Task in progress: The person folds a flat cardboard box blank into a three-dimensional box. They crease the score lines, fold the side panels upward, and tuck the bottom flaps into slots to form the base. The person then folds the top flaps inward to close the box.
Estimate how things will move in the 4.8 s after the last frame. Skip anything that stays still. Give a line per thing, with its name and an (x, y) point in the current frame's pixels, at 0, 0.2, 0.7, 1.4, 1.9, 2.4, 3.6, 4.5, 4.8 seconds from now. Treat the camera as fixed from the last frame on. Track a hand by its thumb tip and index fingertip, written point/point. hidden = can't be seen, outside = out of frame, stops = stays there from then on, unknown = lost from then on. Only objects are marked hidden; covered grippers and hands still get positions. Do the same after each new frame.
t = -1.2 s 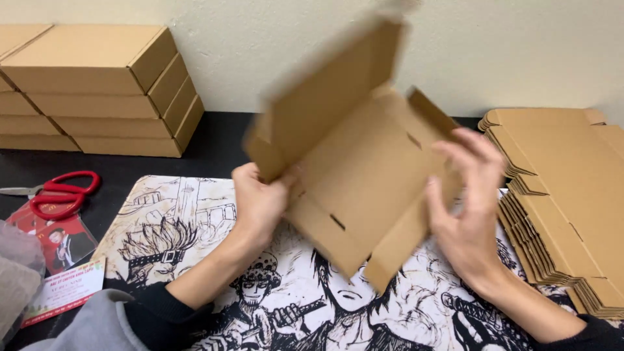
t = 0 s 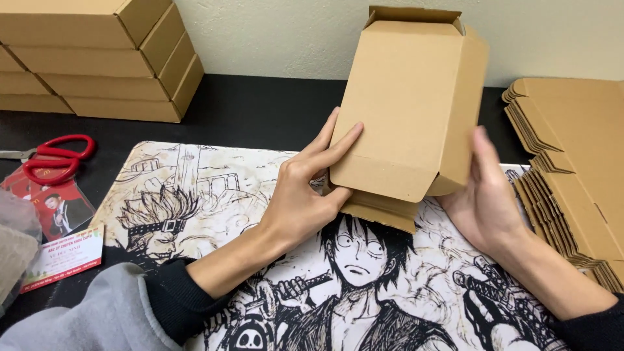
brown cardboard mailer box: (405, 117) (400, 120) (395, 125) (383, 134) (389, 115) (388, 113) (413, 82) (429, 115) (426, 118)
left hand: (338, 190)/(361, 127) (342, 189)/(364, 128) (346, 190)/(366, 134) (338, 149)/(333, 131) (334, 156)/(321, 179) (333, 156)/(323, 175) (343, 157)/(354, 148) (340, 161)/(354, 201) (337, 162)/(346, 202)
right hand: (478, 131)/(439, 118) (450, 145)/(442, 111) (436, 152)/(441, 107) (423, 173)/(426, 114) (416, 170)/(454, 99) (417, 170)/(453, 98) (416, 171)/(422, 143) (356, 227)/(375, 198) (361, 222)/(378, 196)

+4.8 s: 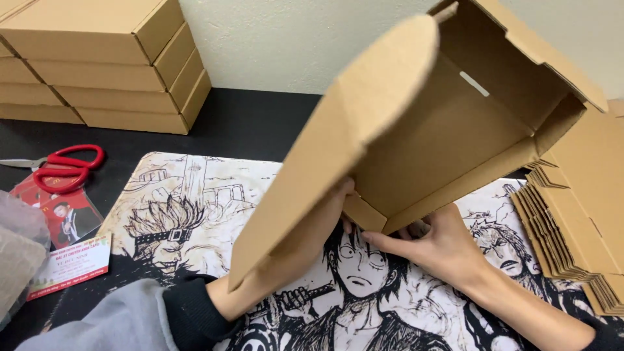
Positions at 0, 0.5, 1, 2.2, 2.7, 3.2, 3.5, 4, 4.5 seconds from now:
brown cardboard mailer box: (424, 137) (415, 133) (420, 132) (427, 132) (432, 116) (425, 109) (448, 95) (448, 132) (453, 132)
left hand: (338, 178)/(347, 216) (352, 176)/(354, 220) (345, 177)/(338, 166) (294, 118)/(327, 129) (364, 175)/(349, 141) (376, 196)/(380, 165) (393, 189)/(401, 158) (421, 234)/(405, 211) (409, 232)/(401, 225)
right hand: (362, 236)/(378, 211) (367, 229)/(382, 216) (383, 229)/(386, 203) (450, 170)/(432, 175) (431, 174)/(439, 165) (433, 185)/(435, 150) (440, 168)/(423, 156) (415, 189)/(422, 179) (417, 188)/(415, 182)

